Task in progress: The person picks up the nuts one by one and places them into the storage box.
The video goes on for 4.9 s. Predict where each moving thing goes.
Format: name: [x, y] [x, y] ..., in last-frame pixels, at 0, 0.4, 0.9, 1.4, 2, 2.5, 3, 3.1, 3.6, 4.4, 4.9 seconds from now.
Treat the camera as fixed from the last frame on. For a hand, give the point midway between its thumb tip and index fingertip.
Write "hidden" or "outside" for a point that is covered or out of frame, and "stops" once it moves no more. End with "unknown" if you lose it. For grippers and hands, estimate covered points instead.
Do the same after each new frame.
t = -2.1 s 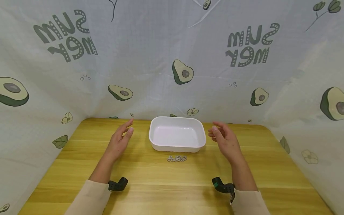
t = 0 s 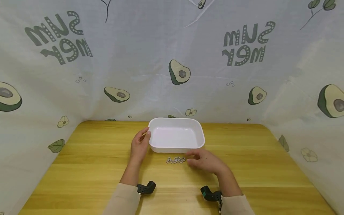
silver hex nut: [184, 159] [184, 159] [184, 161] [184, 160] [184, 152] [181, 143] [177, 136] [177, 134] [174, 132] hidden hidden
right hand: [192, 160] [190, 163] [190, 165] [190, 164] [190, 155] [188, 146] [183, 138] [183, 137] [181, 134] stops

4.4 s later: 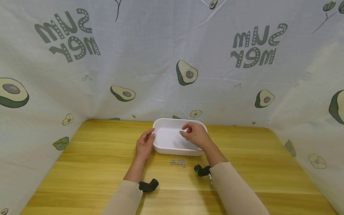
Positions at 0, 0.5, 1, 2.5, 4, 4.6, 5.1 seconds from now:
silver hex nut: [184, 165] [184, 165] [184, 165] [185, 165] [185, 148] [180, 139] [179, 134]
right hand: [187, 133] [187, 135] [190, 145] [191, 168] [192, 151] [186, 141] [185, 136]

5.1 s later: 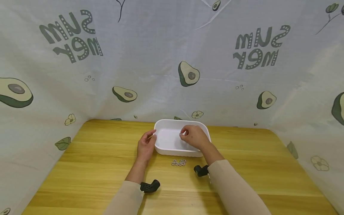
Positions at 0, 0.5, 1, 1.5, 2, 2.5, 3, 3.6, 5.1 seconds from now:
right hand: [187, 137] [187, 137] [185, 136] [185, 136] [187, 143] [190, 154] [191, 162] [190, 165] [193, 162]

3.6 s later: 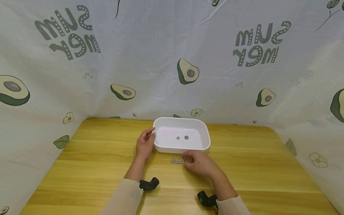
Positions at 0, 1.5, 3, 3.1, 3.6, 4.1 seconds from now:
silver hex nut: [184, 159] [185, 156] [183, 137] [183, 137] [177, 144] [177, 144]
right hand: [190, 163] [192, 160] [190, 139] stops

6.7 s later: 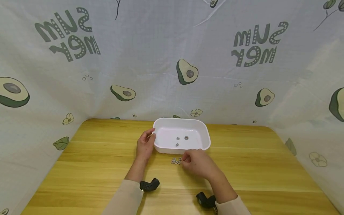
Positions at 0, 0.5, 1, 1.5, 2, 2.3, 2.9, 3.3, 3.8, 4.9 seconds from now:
silver hex nut: [182, 162] [182, 157] [185, 146] [184, 138] [183, 146] hidden hidden hidden hidden hidden
right hand: [189, 164] [190, 160] [192, 149] [192, 141] [191, 139] [192, 140] [188, 149] [188, 154] [189, 163] [188, 168]

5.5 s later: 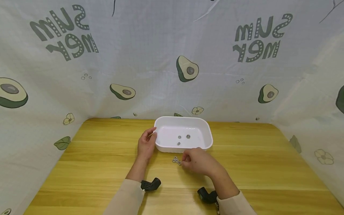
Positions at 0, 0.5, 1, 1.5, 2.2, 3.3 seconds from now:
silver hex nut: [182, 161] [185, 156] [185, 153] [184, 154] [186, 145] [187, 140]
right hand: [189, 165] [193, 158] [193, 156] [192, 157] [193, 148] [194, 137]

